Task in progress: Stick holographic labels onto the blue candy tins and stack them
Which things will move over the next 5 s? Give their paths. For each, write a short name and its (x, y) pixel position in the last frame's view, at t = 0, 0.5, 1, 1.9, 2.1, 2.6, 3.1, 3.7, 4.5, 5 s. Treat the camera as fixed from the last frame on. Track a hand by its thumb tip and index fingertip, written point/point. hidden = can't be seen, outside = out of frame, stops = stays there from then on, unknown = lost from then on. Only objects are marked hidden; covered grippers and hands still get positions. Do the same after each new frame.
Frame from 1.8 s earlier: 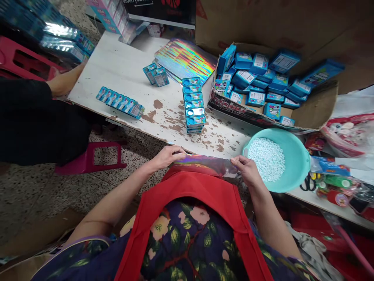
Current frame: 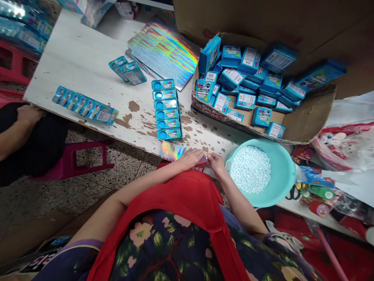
holographic label sheet: (182, 155) (182, 153) (176, 153) (170, 159) (170, 159) (170, 159) (170, 159) (182, 155) (173, 152) (170, 153)
holographic label strip: hidden hidden (198, 154) (176, 142) (170, 143) (168, 135) (171, 135) stops
holographic label strip: hidden hidden hidden hidden hidden hidden hidden hidden (198, 150) (164, 122)
left hand: (200, 157)/(204, 154) (202, 161)/(203, 164) (200, 150)/(201, 154) (167, 150)/(166, 153) (160, 147)/(161, 148) (157, 135)/(156, 132) (159, 139)/(159, 143) (197, 148)/(195, 151) (196, 152)/(196, 158) (154, 122)/(156, 121)
right hand: (205, 153)/(205, 157) (205, 149)/(206, 154) (197, 157)/(200, 156) (179, 144)/(181, 139) (170, 142)/(175, 143) (171, 133)/(173, 135) (177, 130)/(184, 128) (201, 152)/(201, 148) (201, 148)/(205, 149) (168, 120)/(171, 122)

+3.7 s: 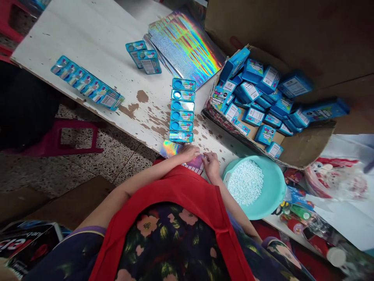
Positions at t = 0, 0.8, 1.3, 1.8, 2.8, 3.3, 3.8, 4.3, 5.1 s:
holographic label strip: hidden (207, 159) (178, 124) (182, 126) (182, 126) (182, 126) hidden hidden hidden
holographic label strip: hidden hidden hidden hidden hidden (193, 145) (180, 115) (183, 116) (183, 116)
left hand: (200, 153)/(197, 156) (204, 160)/(202, 166) (169, 122)/(170, 121) (167, 142)/(166, 144) (196, 149)/(196, 152) (185, 145)/(186, 144) (171, 112)/(172, 111) (179, 154)/(180, 153) unknown
right hand: (203, 158)/(203, 154) (211, 158)/(213, 159) (183, 123)/(185, 126) (204, 143)/(206, 141) (201, 162)/(202, 165) (196, 144)/(200, 145) (185, 113)/(191, 114) (196, 156)/(200, 155) (197, 162)/(198, 164)

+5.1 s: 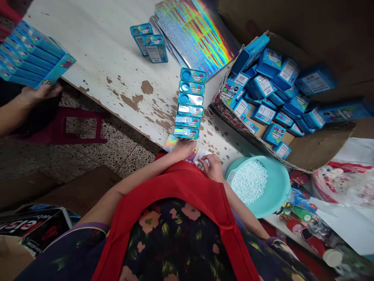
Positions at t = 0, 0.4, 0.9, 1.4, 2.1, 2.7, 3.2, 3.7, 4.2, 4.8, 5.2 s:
holographic label strip: hidden (202, 149) (188, 97) (190, 99) (190, 99) (190, 99) hidden hidden hidden hidden hidden
holographic label strip: hidden hidden hidden hidden hidden (201, 149) (188, 85) (190, 88) (190, 88) (190, 88) hidden
holographic label strip: hidden hidden hidden hidden hidden hidden hidden hidden hidden (195, 155) (195, 129)
right hand: (201, 159)/(202, 160) (209, 145)/(210, 147) (192, 94)/(199, 93) unknown

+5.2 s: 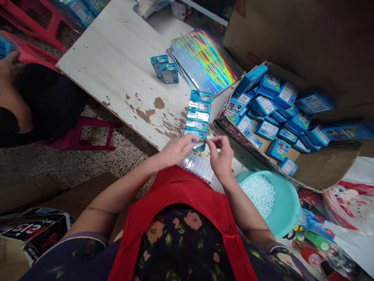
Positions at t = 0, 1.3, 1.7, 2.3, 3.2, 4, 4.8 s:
holographic label sheet: (195, 166) (195, 166) (195, 166) (195, 166) (189, 165) (190, 166) (187, 162)
row of six blue candy tins: (198, 120) (198, 125) (166, 136) (105, 77) stops
right hand: (209, 139)/(210, 143) (213, 111)/(211, 104) (164, 133)/(173, 118) (202, 150)/(201, 149) (194, 165)/(192, 158) (193, 164)/(195, 166) (191, 146)/(192, 148)

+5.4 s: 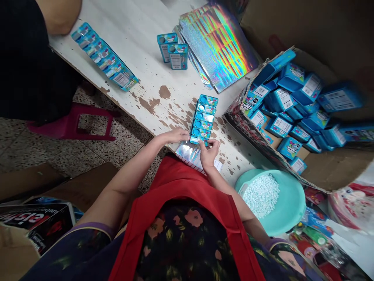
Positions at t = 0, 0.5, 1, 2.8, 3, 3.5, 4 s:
left hand: (189, 138)/(185, 141) (184, 148)/(188, 141) (194, 153)/(192, 156) (192, 127)/(191, 138) (190, 131)/(186, 136) (190, 149)/(191, 149) (190, 147)/(190, 149)
right hand: (202, 140)/(207, 142) (209, 142)/(211, 142) (198, 156)/(198, 154) (203, 132)/(209, 133) (208, 131)/(212, 132) (196, 155)/(196, 151) (194, 156)/(193, 149)

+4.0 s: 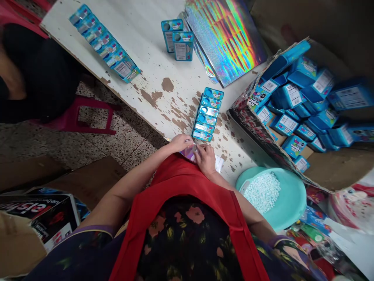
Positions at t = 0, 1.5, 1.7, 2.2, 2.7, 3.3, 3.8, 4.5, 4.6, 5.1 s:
holographic label sheet: (194, 155) (194, 155) (195, 154) (199, 153) (199, 153) (199, 153) (197, 154) (195, 155) (197, 157) (201, 160)
holographic label strip: hidden hidden hidden (200, 133) (204, 119) (204, 118) (206, 120) hidden hidden hidden
left hand: (193, 142)/(192, 145) (192, 142)/(192, 143) (191, 140)/(191, 142) (195, 135)/(190, 141) (198, 118)/(193, 123) (197, 116)/(195, 122) (190, 141)/(189, 136) (185, 147)/(190, 141) (186, 149)/(190, 142) (196, 150)/(198, 151)
right hand: (196, 151)/(195, 144) (195, 152)/(194, 152) (193, 152)/(193, 154) (206, 130)/(207, 132) (207, 119)/(208, 122) (209, 120)/(214, 120) (210, 141)/(211, 141) (195, 153)/(200, 146) (198, 152)/(200, 147) (202, 151)/(199, 152)

